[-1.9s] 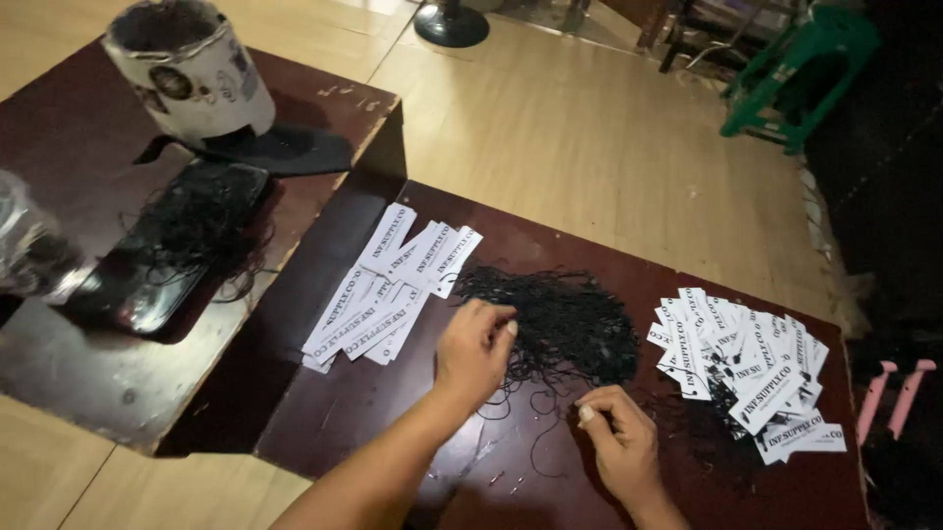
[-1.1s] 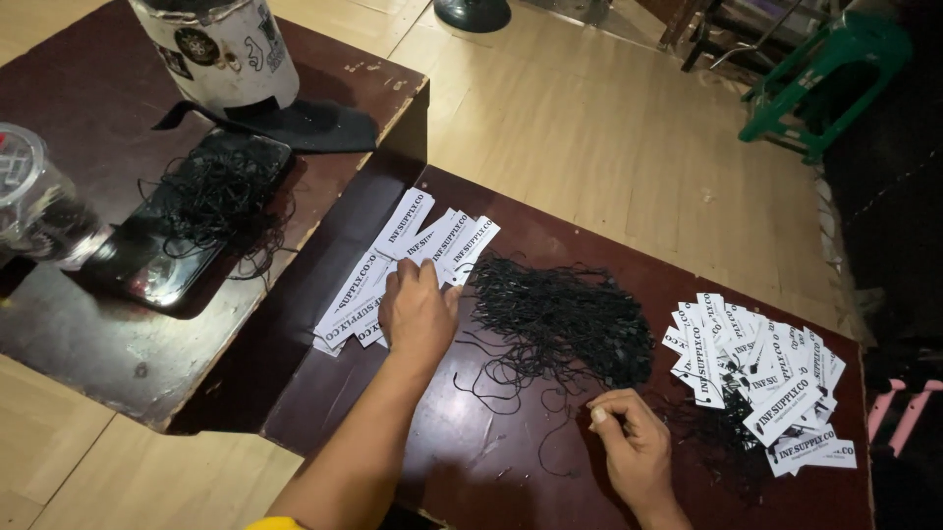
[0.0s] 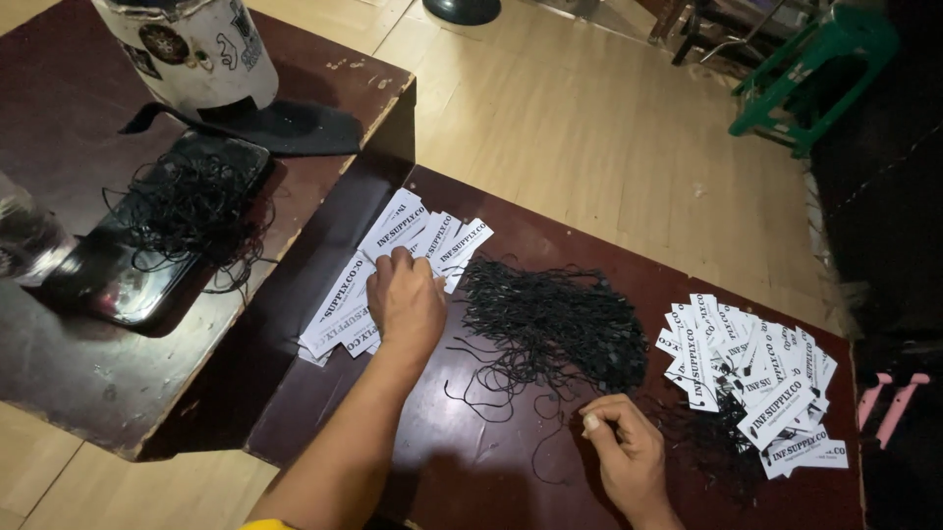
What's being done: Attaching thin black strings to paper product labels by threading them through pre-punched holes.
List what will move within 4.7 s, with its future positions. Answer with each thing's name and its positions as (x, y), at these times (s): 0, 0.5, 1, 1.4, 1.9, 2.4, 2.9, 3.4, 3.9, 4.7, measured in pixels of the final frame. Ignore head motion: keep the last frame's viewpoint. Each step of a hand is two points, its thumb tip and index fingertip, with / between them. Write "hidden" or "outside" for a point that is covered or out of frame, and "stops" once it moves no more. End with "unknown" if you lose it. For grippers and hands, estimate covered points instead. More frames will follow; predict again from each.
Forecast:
white paper label: hidden hidden hidden hidden (435, 240) (451, 244) (458, 247) (481, 260) (495, 270) (500, 278)
left hand: (437, 281)/(423, 278) (444, 281)/(424, 262) (443, 282)/(415, 252) (427, 274)/(408, 259) (414, 261)/(411, 260) (428, 263)/(417, 271) (429, 260)/(420, 266) (445, 271)/(442, 283) (462, 282)/(454, 293) (465, 287)/(462, 292)

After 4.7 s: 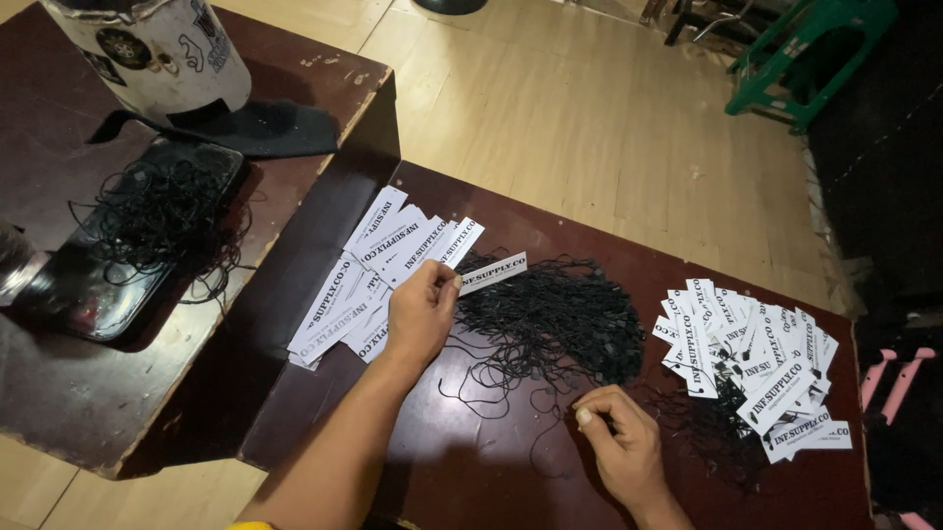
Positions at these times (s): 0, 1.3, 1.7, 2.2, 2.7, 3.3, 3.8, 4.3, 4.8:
white paper label: (491, 272) (493, 274) (520, 299) (558, 361) (570, 399) (586, 399) (574, 419) (578, 406) (579, 406)
thin black string: (545, 434) (546, 434) (547, 432) (547, 436) (540, 454) stops
left hand: (455, 283)/(453, 289) (455, 286)/(467, 278) (491, 312)/(493, 317) (537, 366)/(557, 354) (551, 403)/(578, 390) (560, 424)/(562, 416) (558, 417)/(578, 406) (576, 432)/(587, 401) (569, 431)/(593, 396)

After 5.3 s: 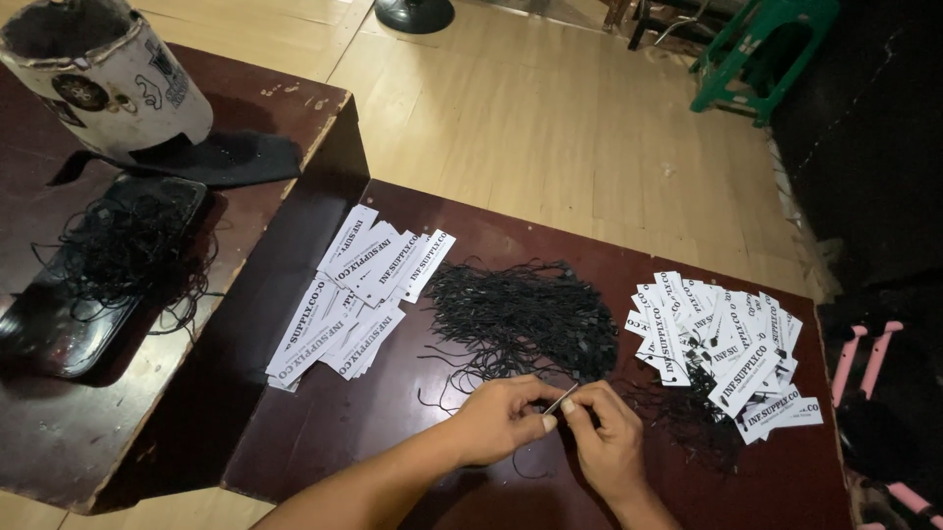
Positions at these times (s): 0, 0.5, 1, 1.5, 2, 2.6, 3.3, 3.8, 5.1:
white paper label: (556, 405) (556, 404) (541, 427) (540, 428) (539, 427) (539, 425) stops

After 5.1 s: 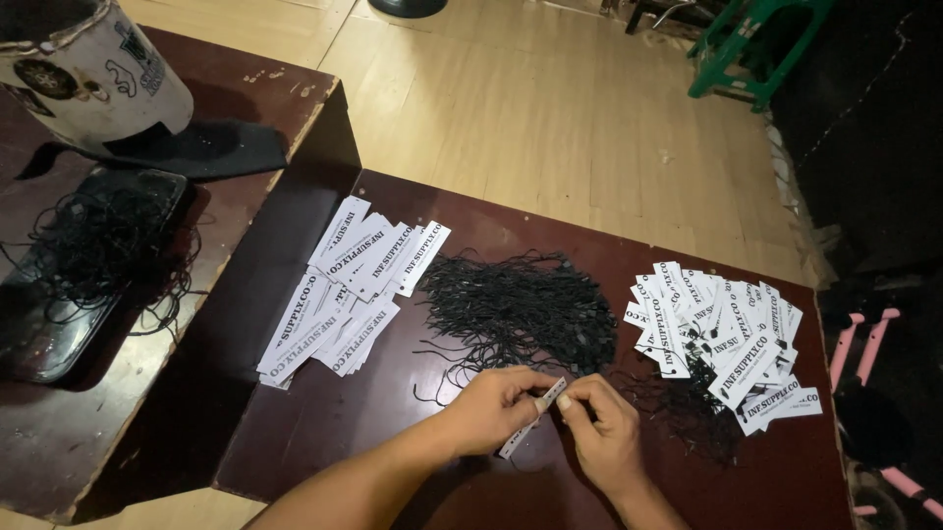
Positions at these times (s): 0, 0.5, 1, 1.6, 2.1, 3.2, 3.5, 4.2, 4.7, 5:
white paper label: (532, 417) (528, 405) (548, 401) (541, 387) (545, 417) (542, 426) (542, 428) (535, 435) (525, 443) (537, 445)
thin black string: (514, 461) (513, 453) (513, 452) (512, 452) (508, 452) (560, 413) stops
left hand: (541, 402)/(561, 385) (541, 383)/(556, 376) (531, 387)/(554, 382) (550, 409)/(558, 362) (557, 411)/(569, 383) (557, 417)/(568, 391) (556, 411)/(568, 396) (555, 411)/(563, 405) (549, 399)/(546, 411) (555, 411)/(553, 408)

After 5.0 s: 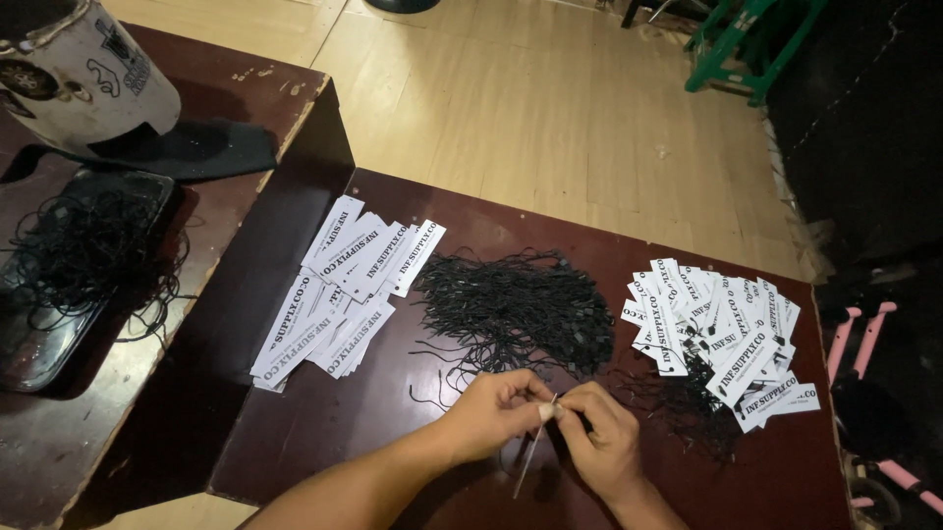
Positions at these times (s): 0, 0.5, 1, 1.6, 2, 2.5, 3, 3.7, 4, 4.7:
white paper label: (535, 445) (524, 449) (522, 454) (520, 423) (544, 393) (568, 377) (585, 363) (617, 347) (610, 354) (683, 329)
thin black string: (554, 406) (553, 406) (550, 409) (542, 405) (509, 368) (508, 357) (521, 357) (610, 394) (626, 391) (675, 382)
left hand: (553, 410)/(550, 407) (549, 407)/(543, 416) (541, 403)/(537, 412) (535, 383)/(527, 395) (485, 328)/(478, 339) (451, 301)/(442, 314) (451, 301)/(441, 322) (516, 385)/(511, 383) (518, 390)/(497, 395) (534, 407)/(542, 381)
right hand: (560, 405)/(562, 411) (555, 412)/(553, 420) (550, 422)/(551, 402) (556, 412)/(557, 416) (570, 402)/(572, 418) (587, 394)/(584, 409) (603, 390)/(594, 398) (631, 381)/(621, 389) (638, 378)/(631, 384) (688, 371)/(704, 359)

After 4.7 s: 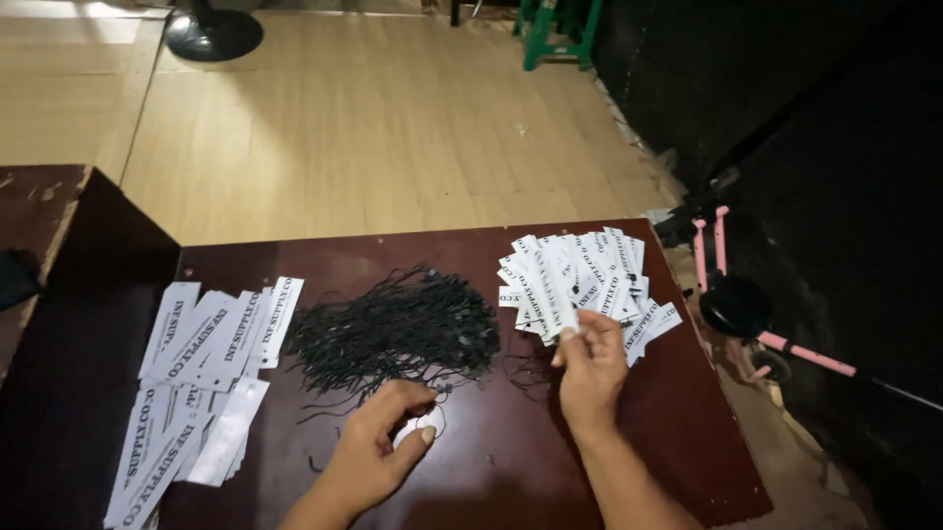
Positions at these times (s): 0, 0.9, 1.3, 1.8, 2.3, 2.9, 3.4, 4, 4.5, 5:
white paper label: (553, 297) (611, 304) stops
thin black string: (560, 347) (626, 361) (618, 354) hidden hidden hidden hidden hidden hidden hidden
thin black string: (438, 417) (438, 417) (438, 417) (438, 417) (441, 412) (443, 405) (455, 413) (483, 388) (466, 413) (487, 402)
left hand: (432, 428)/(435, 398) (429, 421)/(434, 407) (426, 419)/(433, 411) (403, 396)/(413, 381) (416, 409)/(424, 399) (409, 403)/(417, 390) (437, 429)/(437, 392) (439, 418)/(439, 414) (443, 422)/(424, 437) (401, 390)/(405, 390)
right hand: (566, 334)/(575, 318) (660, 359)/(663, 354) (642, 357)/(640, 348) (553, 383)/(548, 377) (451, 412)/(441, 397) (444, 424)/(446, 427) (455, 420)/(459, 419) (515, 377)/(508, 376) (475, 409)/(472, 415) (522, 396)/(516, 413)

